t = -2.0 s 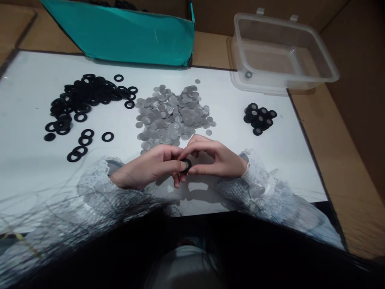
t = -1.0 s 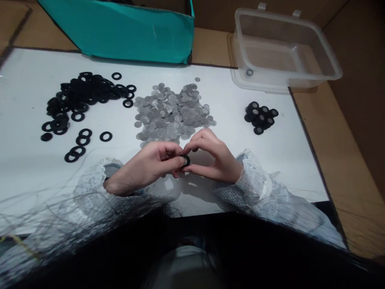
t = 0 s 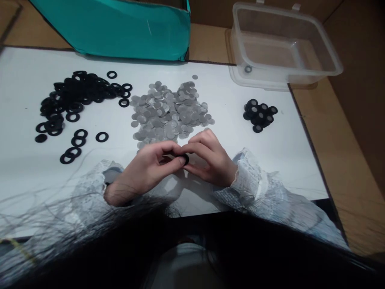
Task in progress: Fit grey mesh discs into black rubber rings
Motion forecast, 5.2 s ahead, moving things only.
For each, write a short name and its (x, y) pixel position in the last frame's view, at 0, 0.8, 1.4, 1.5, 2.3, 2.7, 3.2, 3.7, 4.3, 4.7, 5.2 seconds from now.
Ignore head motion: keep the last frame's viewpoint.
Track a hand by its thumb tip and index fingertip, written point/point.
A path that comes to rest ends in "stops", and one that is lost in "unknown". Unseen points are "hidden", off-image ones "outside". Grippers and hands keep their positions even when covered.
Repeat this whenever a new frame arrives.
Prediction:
black rubber ring with grey mesh centre: (183, 160) (182, 158) (184, 152) (187, 154) (187, 161) (187, 166) (188, 164) (188, 161) (181, 155) (183, 150) (183, 149)
left hand: (188, 160)/(186, 162) (188, 162)/(184, 166) (183, 157)/(187, 149) (184, 158)/(188, 150) (186, 161)/(190, 154) (184, 166)/(193, 161) (185, 164)/(190, 156) (186, 161)/(192, 151) (184, 158)/(186, 152) (181, 151)/(179, 152) (181, 150)/(177, 154)
right hand: (180, 164)/(176, 156) (184, 168)/(182, 158) (183, 158)/(186, 154) (180, 161)/(187, 157) (182, 167)/(189, 165) (183, 174)/(190, 169) (183, 171)/(189, 167) (183, 165)/(188, 164) (183, 161)/(186, 158) (183, 154)/(187, 150) (181, 153)/(188, 152)

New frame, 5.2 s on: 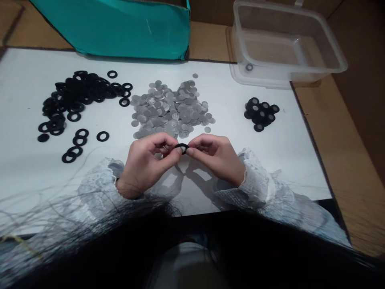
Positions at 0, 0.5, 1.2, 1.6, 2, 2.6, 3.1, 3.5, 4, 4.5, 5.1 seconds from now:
black rubber ring with grey mesh centre: (183, 149) (184, 147) (186, 153) (188, 151) (188, 156) (186, 155) (184, 145) (181, 147) (183, 148) (187, 145) (188, 152)
left hand: (181, 149)/(177, 154) (185, 151)/(182, 146) (182, 154)/(189, 146) (184, 153)/(186, 146) (184, 156)/(191, 151) (186, 155)/(192, 151) (186, 151)/(183, 140) (184, 149)/(181, 149) (183, 148)/(178, 152) (185, 149)/(182, 146) (182, 153)/(182, 157)
right hand: (181, 152)/(188, 152) (183, 150)/(190, 147) (177, 158)/(188, 154) (180, 157)/(188, 152) (180, 165)/(188, 157) (181, 161)/(190, 155) (184, 151)/(187, 143) (180, 152)/(188, 147) (182, 150)/(189, 149) (184, 147)/(191, 145) (186, 155)/(190, 157)

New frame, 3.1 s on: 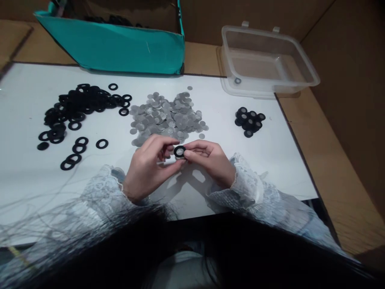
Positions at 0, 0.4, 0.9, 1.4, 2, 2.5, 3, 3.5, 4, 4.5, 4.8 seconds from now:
black rubber ring with grey mesh centre: (180, 151) (177, 152) (179, 153) (183, 151) (184, 157) (183, 159) (183, 164) (183, 169) (183, 152) (181, 153) (182, 161)
left hand: (182, 156)/(179, 147) (180, 154)/(177, 155) (179, 154)/(175, 157) (181, 155)/(178, 152) (178, 158)/(178, 162) (181, 162)/(182, 155) (181, 164)/(187, 158) (180, 168)/(188, 164) (178, 156)/(178, 155) (175, 155)/(178, 155) (172, 159)/(178, 157)
right hand: (180, 156)/(183, 149) (176, 157)/(184, 152) (178, 155)/(185, 154) (180, 152)/(187, 151) (182, 160)/(186, 162) (177, 164)/(182, 163) (180, 168)/(183, 166) (179, 174)/(185, 171) (179, 160)/(187, 152) (185, 157)/(181, 156) (189, 160)/(180, 163)

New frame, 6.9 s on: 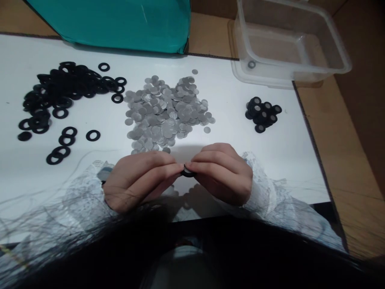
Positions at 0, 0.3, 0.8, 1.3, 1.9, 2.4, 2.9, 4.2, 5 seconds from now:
black rubber ring with grey mesh centre: (188, 171) (182, 171) (180, 159) (193, 165) (204, 167) (203, 164) (200, 175) hidden hidden
left hand: (175, 175)/(183, 172) (174, 168)/(176, 170) (182, 161)/(182, 164) (198, 168)/(195, 171) (210, 174)/(204, 180) (210, 171)/(202, 176) (205, 183)/(198, 188) (143, 113)/(143, 115) (62, 116)/(45, 117)
right hand: (192, 171)/(186, 171) (189, 172)/(186, 177) (190, 159)/(182, 161) (197, 158)/(188, 163) (196, 176)/(196, 160) (197, 173)/(202, 157) (200, 182)/(196, 174) (235, 135)/(234, 132) (212, 130)/(206, 131)

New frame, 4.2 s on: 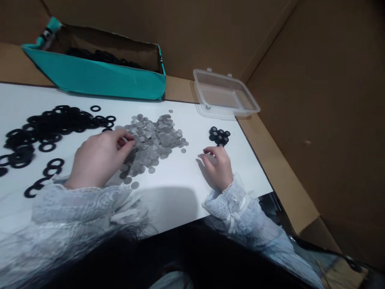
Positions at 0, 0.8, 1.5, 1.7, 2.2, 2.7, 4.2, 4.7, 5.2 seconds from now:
black rubber ring: hidden hidden (167, 163) (171, 166) (173, 169) (174, 172) (175, 162) stops
grey mesh disc: hidden (182, 149) (174, 159) (171, 169) (173, 172) (174, 174) (175, 164) hidden hidden
left hand: (134, 144)/(132, 146) (54, 152)/(35, 154) (169, 168)/(173, 160) (173, 171)/(176, 162) (176, 171)/(173, 169) (174, 172)/(172, 174) (173, 163)/(170, 163) (172, 167)/(172, 170) (173, 166)/(170, 168)
right hand: (204, 154)/(203, 152) (188, 152)/(183, 153) (172, 167)/(175, 160) (170, 173)/(172, 164) (168, 176)/(174, 174) (168, 180)/(177, 176) (173, 163)/(175, 163) (172, 166)/(178, 168) (171, 165)/(175, 167)

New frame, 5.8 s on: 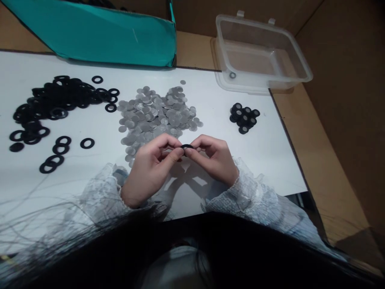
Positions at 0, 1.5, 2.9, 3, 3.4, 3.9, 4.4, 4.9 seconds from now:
black rubber ring: (187, 149) (186, 149) (181, 160) (184, 165) (224, 137) (243, 128) hidden hidden
grey mesh disc: hidden (185, 150) (181, 160) (184, 165) (224, 137) (243, 127) hidden hidden
left hand: (184, 151)/(182, 152) (182, 151)/(180, 151) (188, 160)/(187, 167) (190, 165)/(188, 171) (181, 147)/(178, 152) (164, 131)/(161, 138) (59, 113)/(45, 120) (58, 109)/(48, 119)
right hand: (183, 150)/(189, 156) (182, 150)/(186, 150) (183, 165)/(180, 157) (185, 169)/(179, 161) (222, 143)/(222, 135) (245, 130)/(245, 130) (220, 142)/(219, 142) (208, 144)/(206, 147)

